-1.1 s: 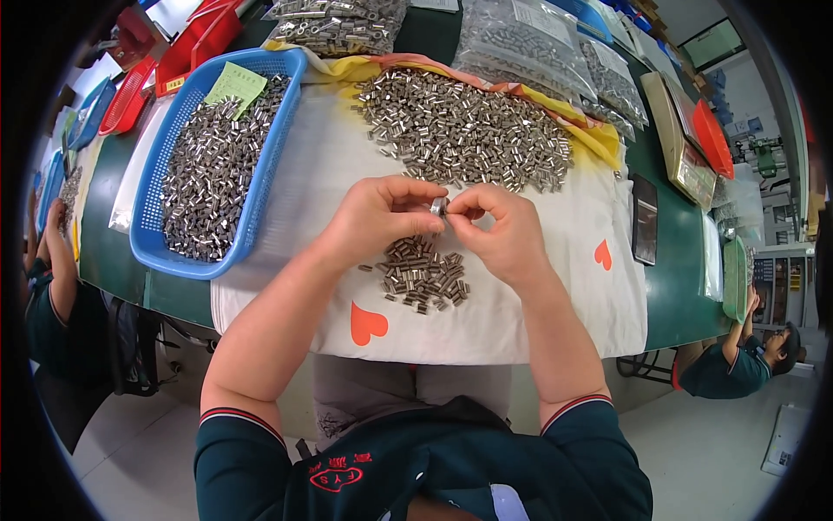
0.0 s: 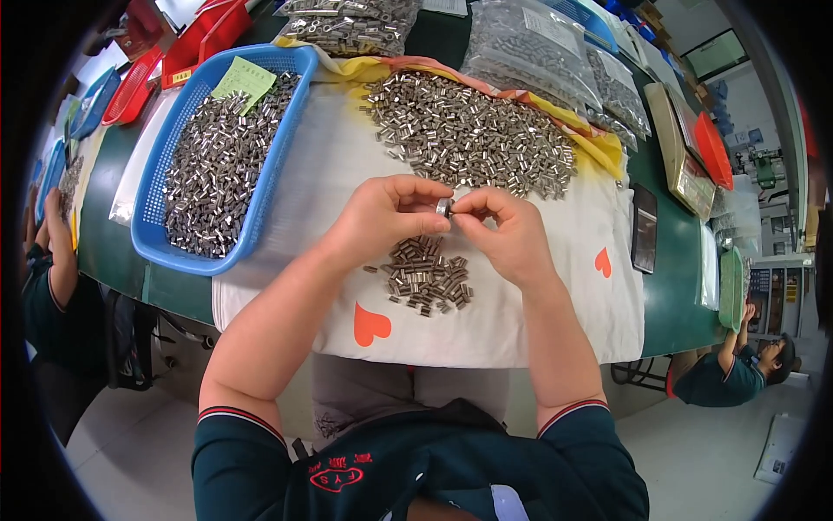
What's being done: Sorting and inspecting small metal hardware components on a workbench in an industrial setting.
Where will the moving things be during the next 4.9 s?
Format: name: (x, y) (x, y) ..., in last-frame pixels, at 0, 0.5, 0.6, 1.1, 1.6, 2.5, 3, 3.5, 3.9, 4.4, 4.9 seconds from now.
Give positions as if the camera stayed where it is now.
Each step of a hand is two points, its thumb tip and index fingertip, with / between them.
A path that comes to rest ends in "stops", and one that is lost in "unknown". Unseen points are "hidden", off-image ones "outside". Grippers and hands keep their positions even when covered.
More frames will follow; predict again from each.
silver ring gauge: (444, 207) (429, 212) (428, 212) (451, 228) (442, 214) (455, 249) (442, 214) (437, 210) (439, 204) (445, 219) (440, 202)
left hand: (443, 222)/(448, 194) (425, 226)/(431, 199) (427, 226)/(431, 199) (448, 253)/(453, 223) (440, 235)/(447, 207) (449, 264)/(455, 233) (441, 229)/(446, 203) (434, 220)/(443, 198) (432, 220)/(441, 191) (440, 231)/(449, 203) (439, 216)/(448, 192)
right hand: (461, 219)/(460, 210) (448, 224)/(454, 219) (448, 224)/(452, 219) (479, 196)/(480, 189) (473, 204)/(471, 201) (478, 204)/(479, 193) (476, 201)/(473, 193) (469, 210)/(470, 205) (462, 217)/(459, 208) (460, 226)/(462, 216) (455, 202)/(455, 193)

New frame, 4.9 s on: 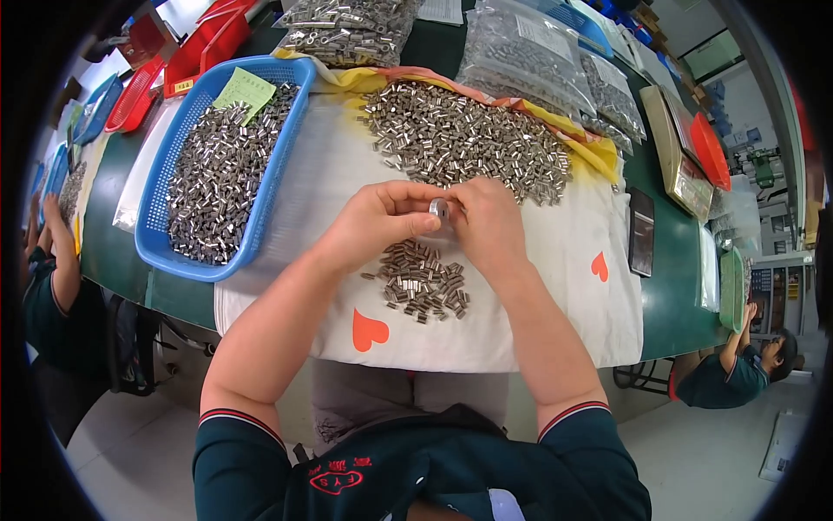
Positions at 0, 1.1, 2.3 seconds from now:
silver ring gauge: (437, 208) (445, 228) (439, 215)
left hand: (437, 222)/(445, 199) (440, 242)/(447, 214) (435, 233)/(440, 203)
right hand: (452, 209)/(452, 200) (464, 225)/(462, 214) (453, 228)/(453, 219)

